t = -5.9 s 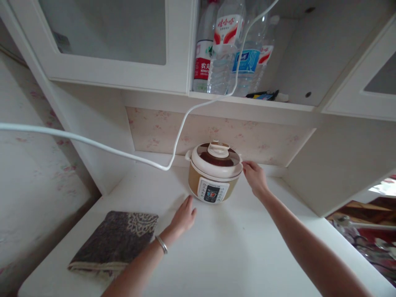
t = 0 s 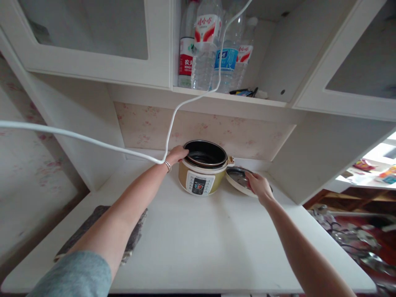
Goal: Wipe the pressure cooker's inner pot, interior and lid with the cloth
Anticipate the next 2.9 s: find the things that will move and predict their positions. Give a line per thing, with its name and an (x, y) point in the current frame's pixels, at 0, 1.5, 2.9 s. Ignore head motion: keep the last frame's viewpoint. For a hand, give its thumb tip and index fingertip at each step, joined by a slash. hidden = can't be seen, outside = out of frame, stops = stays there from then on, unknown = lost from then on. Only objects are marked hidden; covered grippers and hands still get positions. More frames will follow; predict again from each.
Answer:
gold and black inner pot: (205, 153) (136, 158) (136, 184)
gray patterned cloth: (99, 227) (99, 227) (166, 224)
left hand: (189, 154)/(186, 157) (115, 167)/(112, 167) (119, 192)/(113, 192)

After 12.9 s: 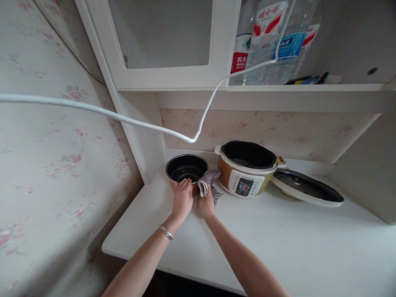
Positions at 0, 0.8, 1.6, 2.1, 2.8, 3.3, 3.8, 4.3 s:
left hand: (192, 187)/(195, 181) (190, 187)/(191, 181) (191, 186)/(192, 183) (175, 179)/(178, 177) (177, 179)/(180, 176) (195, 186)/(198, 181) (181, 182)/(183, 182) (174, 179)/(176, 173)

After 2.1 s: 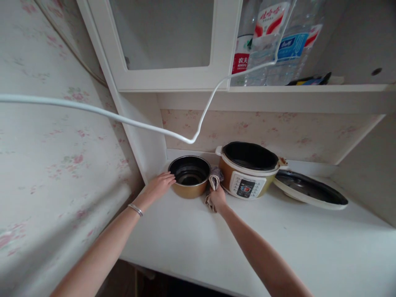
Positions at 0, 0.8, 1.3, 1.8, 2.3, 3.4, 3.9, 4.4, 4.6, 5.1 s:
gray patterned cloth: (212, 189) (214, 187) (215, 190) (209, 191) (210, 186) (206, 191) (208, 188) (205, 190) (203, 191) (207, 199)
left hand: (176, 180)/(178, 177) (178, 180)/(180, 177) (195, 187)/(199, 182) (182, 183)/(183, 183) (174, 180)/(177, 174) (182, 182)/(183, 180) (176, 177)/(179, 170) (184, 185)/(184, 181) (198, 190)/(198, 181) (214, 196)/(211, 188)

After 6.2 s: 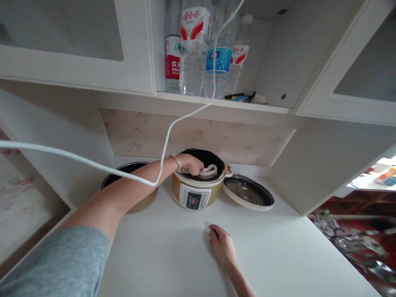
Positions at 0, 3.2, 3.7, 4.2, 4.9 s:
gray patterned cloth: (206, 172) (192, 167) (202, 166) (214, 165) (182, 152)
left hand: (194, 176)/(198, 178) (197, 167)/(199, 168) unknown

